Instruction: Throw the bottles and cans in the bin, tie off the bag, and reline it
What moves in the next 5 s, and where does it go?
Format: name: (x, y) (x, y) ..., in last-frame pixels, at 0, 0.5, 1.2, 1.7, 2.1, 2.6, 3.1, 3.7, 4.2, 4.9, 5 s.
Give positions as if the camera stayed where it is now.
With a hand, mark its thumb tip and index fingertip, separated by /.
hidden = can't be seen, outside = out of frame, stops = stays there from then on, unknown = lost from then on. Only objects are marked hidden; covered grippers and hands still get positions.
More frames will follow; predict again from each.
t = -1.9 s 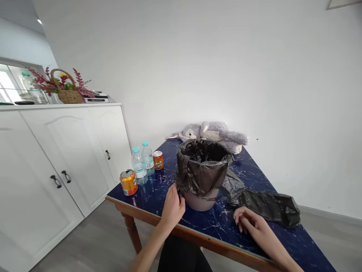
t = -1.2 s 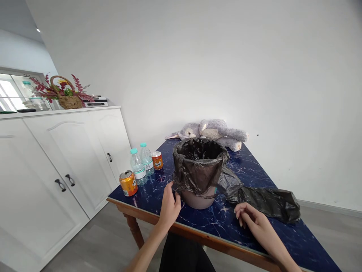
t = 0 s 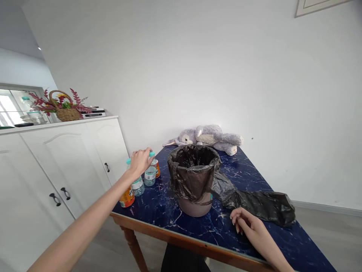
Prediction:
clear plastic bottle with teal cap: (150, 171) (159, 120) hidden hidden hidden hidden hidden hidden hidden hidden hidden
clear plastic bottle with teal cap: (137, 182) (137, 182) (137, 182) (136, 180) (133, 142) (183, 163) (183, 163) (183, 163) hidden hidden hidden
orange soda can: (157, 169) (157, 169) (157, 169) (157, 169) (157, 169) (157, 169) (157, 166) (157, 164) (184, 154) (192, 165) (192, 165)
yellow-orange soda can: (127, 197) (127, 197) (127, 197) (127, 197) (127, 197) (127, 197) (127, 197) (127, 197) (127, 197) (129, 195) (133, 183)
left hand: (153, 156)/(152, 152) (152, 104)/(145, 83) (158, 148)/(159, 143) (134, 164)/(137, 160) (128, 137)/(133, 128) (181, 147)/(185, 141) unknown

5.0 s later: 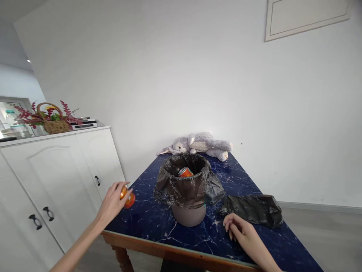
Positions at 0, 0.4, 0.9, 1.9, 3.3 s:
yellow-orange soda can: (127, 196) (171, 155) (187, 173) hidden hidden
translucent black trash bag: (188, 183) (188, 183) (188, 183) (185, 155) (189, 147)
left hand: (131, 190)/(130, 184) (165, 149)/(166, 143) (155, 169)/(157, 175) (157, 137)/(154, 137) (155, 123)/(156, 123)
right hand: (227, 223)/(225, 227) (227, 223)/(224, 227) (223, 217)/(221, 219) (217, 123)/(220, 125) (223, 113)/(221, 115)

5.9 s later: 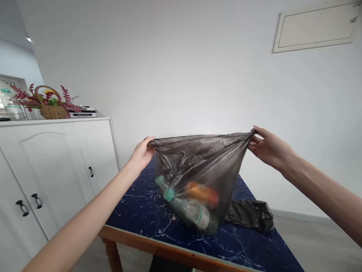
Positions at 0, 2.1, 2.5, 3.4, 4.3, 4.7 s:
translucent black trash bag: (196, 181) (197, 228) (200, 229) (200, 239) (197, 241) (197, 245)
right hand: (251, 128)/(254, 131) (235, 181)/(231, 178) (225, 226)/(218, 188) (178, 192)/(181, 198) (194, 184)/(191, 190) (166, 243)/(171, 193)

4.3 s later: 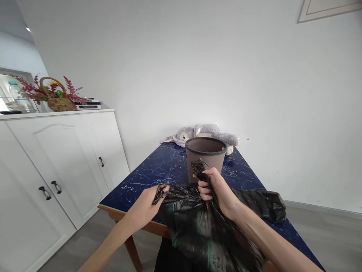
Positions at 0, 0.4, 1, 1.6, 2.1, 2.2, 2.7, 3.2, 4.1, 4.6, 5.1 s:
translucent black trash bag: (206, 228) (206, 231) (205, 232) (200, 231) (197, 227) (198, 229) (194, 234) (196, 234) (198, 234) stops
left hand: (169, 196)/(164, 194) (183, 203)/(184, 207) (188, 219)/(176, 177) (188, 195)/(186, 181) (170, 188)/(175, 189) (168, 186)/(170, 194) (170, 186)/(169, 195) (177, 178)/(178, 182) (181, 185)/(180, 180) (195, 199)/(180, 162) (185, 205)/(183, 185)
right hand: (202, 172)/(199, 178) (175, 229)/(178, 181) (180, 176)/(175, 186) (177, 175)/(183, 188) (191, 163)/(195, 171) (193, 164)/(193, 169) (190, 172)/(193, 181) (184, 176)/(186, 194) (176, 195)/(177, 189) (176, 177)/(172, 182) (174, 178)/(173, 189)

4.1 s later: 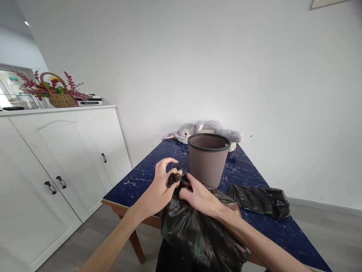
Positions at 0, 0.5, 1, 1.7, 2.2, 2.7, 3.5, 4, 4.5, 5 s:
translucent black trash bag: (201, 229) (199, 229) (201, 231) (208, 233) (208, 231) (206, 229) (202, 226) (213, 225) (233, 179) (242, 159)
mauve plastic bin with dark rim: (208, 159) (208, 159) (208, 159) (208, 159) (208, 159) (208, 159) (208, 159) (208, 159) (211, 160) (195, 162)
left hand: (183, 181)/(182, 175) (197, 195)/(182, 157) (187, 200)/(185, 181) (190, 200)/(193, 200) (187, 193)/(185, 197) (195, 173)/(198, 181) (176, 173)/(180, 181) (178, 170)/(182, 175) (208, 155)/(207, 146) (191, 158)/(189, 153)
right hand: (178, 190)/(178, 185) (178, 173)/(174, 178) (176, 173)/(175, 185) (190, 189)/(196, 200) (205, 188)/(199, 183) (198, 182)/(192, 181) (207, 211)/(199, 197) (224, 196)/(223, 200) unknown

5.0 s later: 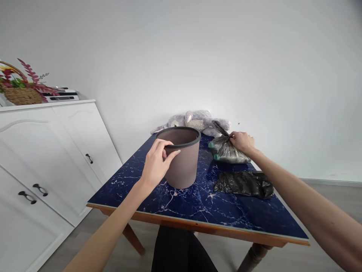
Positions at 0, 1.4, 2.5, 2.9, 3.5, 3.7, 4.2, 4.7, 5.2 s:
translucent black trash bag: (229, 148) (225, 157) stops
left hand: (177, 152)/(175, 147) (161, 194)/(164, 197) stops
right hand: (232, 139)/(230, 138) (216, 201)/(214, 202) (215, 204)/(213, 205) stops

